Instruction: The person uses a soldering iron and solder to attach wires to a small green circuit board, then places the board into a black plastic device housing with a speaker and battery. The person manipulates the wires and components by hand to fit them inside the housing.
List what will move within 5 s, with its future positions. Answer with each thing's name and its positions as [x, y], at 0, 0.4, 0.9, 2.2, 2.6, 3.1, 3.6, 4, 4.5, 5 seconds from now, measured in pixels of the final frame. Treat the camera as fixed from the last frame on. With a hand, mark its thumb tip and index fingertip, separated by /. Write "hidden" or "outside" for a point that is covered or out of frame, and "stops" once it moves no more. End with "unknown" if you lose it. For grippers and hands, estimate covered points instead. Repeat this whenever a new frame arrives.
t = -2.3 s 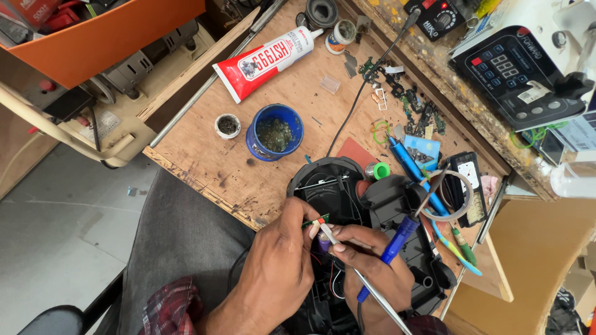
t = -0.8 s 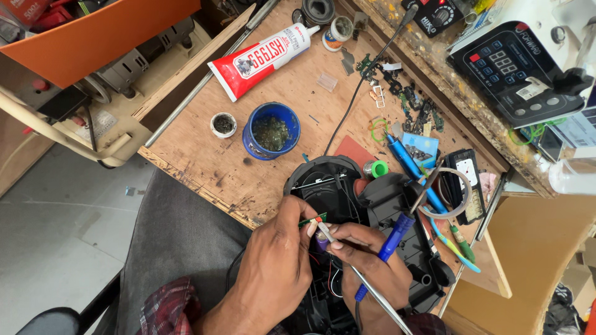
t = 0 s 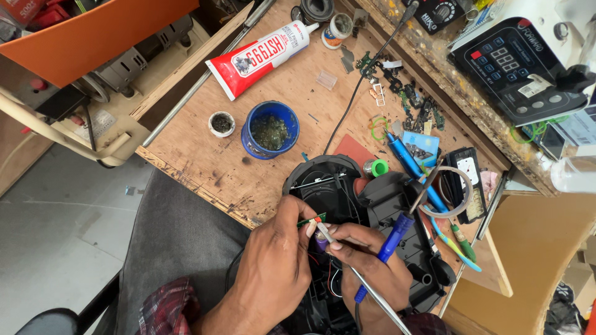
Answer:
small green circuit board: [312, 220] [312, 220] [313, 221] [310, 218] [307, 227] [300, 234] [284, 242] stops
blue soldering iron: [397, 234] [397, 234] [398, 233] [464, 236] [428, 144] [448, 237] [386, 268] [365, 270] [359, 267] [358, 266]
metal tweezers: [362, 279] [362, 279] [365, 280] [429, 283] [386, 143] [389, 137] stops
left hand: [307, 225]/[306, 217] [307, 225]/[305, 220] [305, 228]/[305, 219] [309, 220]/[305, 213] [322, 238]/[316, 220] [307, 233]/[303, 226] [281, 226]/[288, 231] [277, 226]/[292, 232] [282, 227]/[297, 235] [282, 228]/[297, 235]
right hand: [330, 241]/[334, 242] [331, 241]/[333, 241] [334, 241]/[336, 242] [395, 240]/[395, 233] [398, 176]/[399, 142] [503, 299]/[464, 226] [391, 274]/[383, 263] [375, 274]/[371, 265] [364, 271]/[364, 260] [363, 272]/[364, 261]

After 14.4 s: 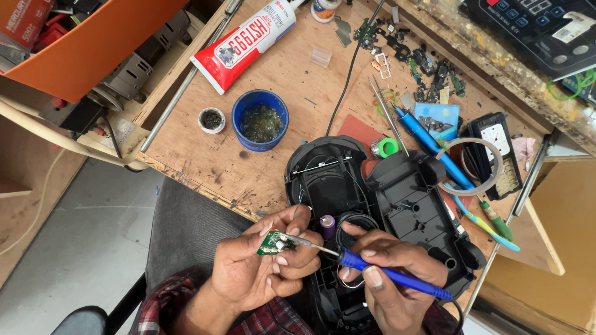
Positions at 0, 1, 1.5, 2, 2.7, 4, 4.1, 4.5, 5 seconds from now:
small green circuit board: [273, 243] [272, 242] [272, 243] [272, 244] [234, 229] [206, 211] [207, 210] [203, 210] [197, 216]
blue soldering iron: [360, 262] [359, 264] [359, 265] [359, 267] outside outside outside outside outside
left hand: [266, 231]/[286, 232] [264, 231]/[286, 233] [263, 234]/[287, 235] [262, 234]/[286, 235] [225, 226]/[229, 213] [214, 211]/[199, 197] [213, 208]/[199, 197] [210, 209]/[197, 197] [204, 210]/[189, 201]
right hand: [371, 268]/[365, 258] [366, 268]/[364, 256] [367, 268]/[365, 256] [366, 270]/[364, 257] outside/[573, 205] outside outside outside outside

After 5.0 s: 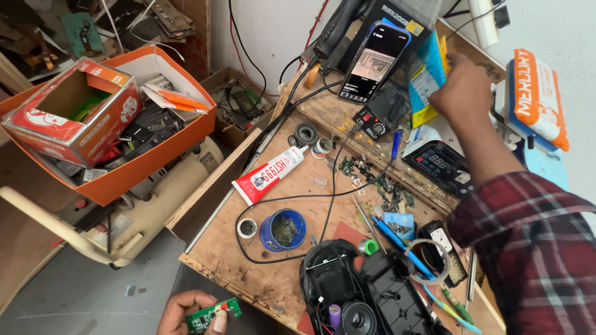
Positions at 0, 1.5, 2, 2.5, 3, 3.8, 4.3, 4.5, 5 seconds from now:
small green circuit board: [213, 315] outside outside outside outside outside outside outside outside
yellow and blue packet: [427, 79] [460, 149] hidden hidden hidden hidden hidden hidden hidden
left hand: [220, 308]/[206, 299] outside outside outside outside outside outside outside outside
right hand: [437, 96]/[451, 60] outside outside outside outside outside outside outside outside

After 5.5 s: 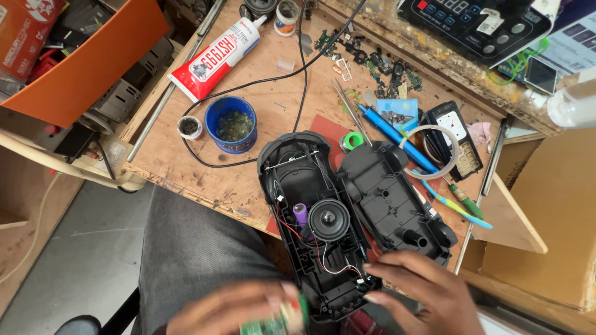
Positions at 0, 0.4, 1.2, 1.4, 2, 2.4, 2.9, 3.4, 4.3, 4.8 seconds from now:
small green circuit board: [276, 320] [291, 279] [296, 283] [297, 283] [300, 282] [304, 289] [307, 294] [261, 278] [258, 282] [258, 263]
red and white wire with connector: [332, 271] [332, 271] [317, 253] [317, 253] [323, 254] [323, 257] [323, 256] [309, 267] [306, 271] [302, 263]
red and black wire with connector: [288, 225] [288, 225] [288, 225] [288, 225] [288, 225] [288, 225] [288, 225] [288, 225] [296, 225] [317, 243]
left hand: outside/[287, 295] [300, 301]/[297, 260] [306, 308]/[308, 260] [309, 311]/[309, 261] [316, 307]/[313, 260] [319, 312]/[314, 262] [321, 305]/[318, 265] [284, 300]/[271, 250] [275, 304]/[266, 258] [269, 281]/[264, 243]
right hand: [375, 297]/[374, 272] [362, 278]/[361, 260] [323, 275]/[318, 266] [321, 276]/[319, 267] [318, 276]/[315, 268] [322, 279]/[325, 270] [314, 276]/[323, 270] [394, 236]/[397, 226] [295, 214]/[294, 204] [320, 239]/[312, 216]

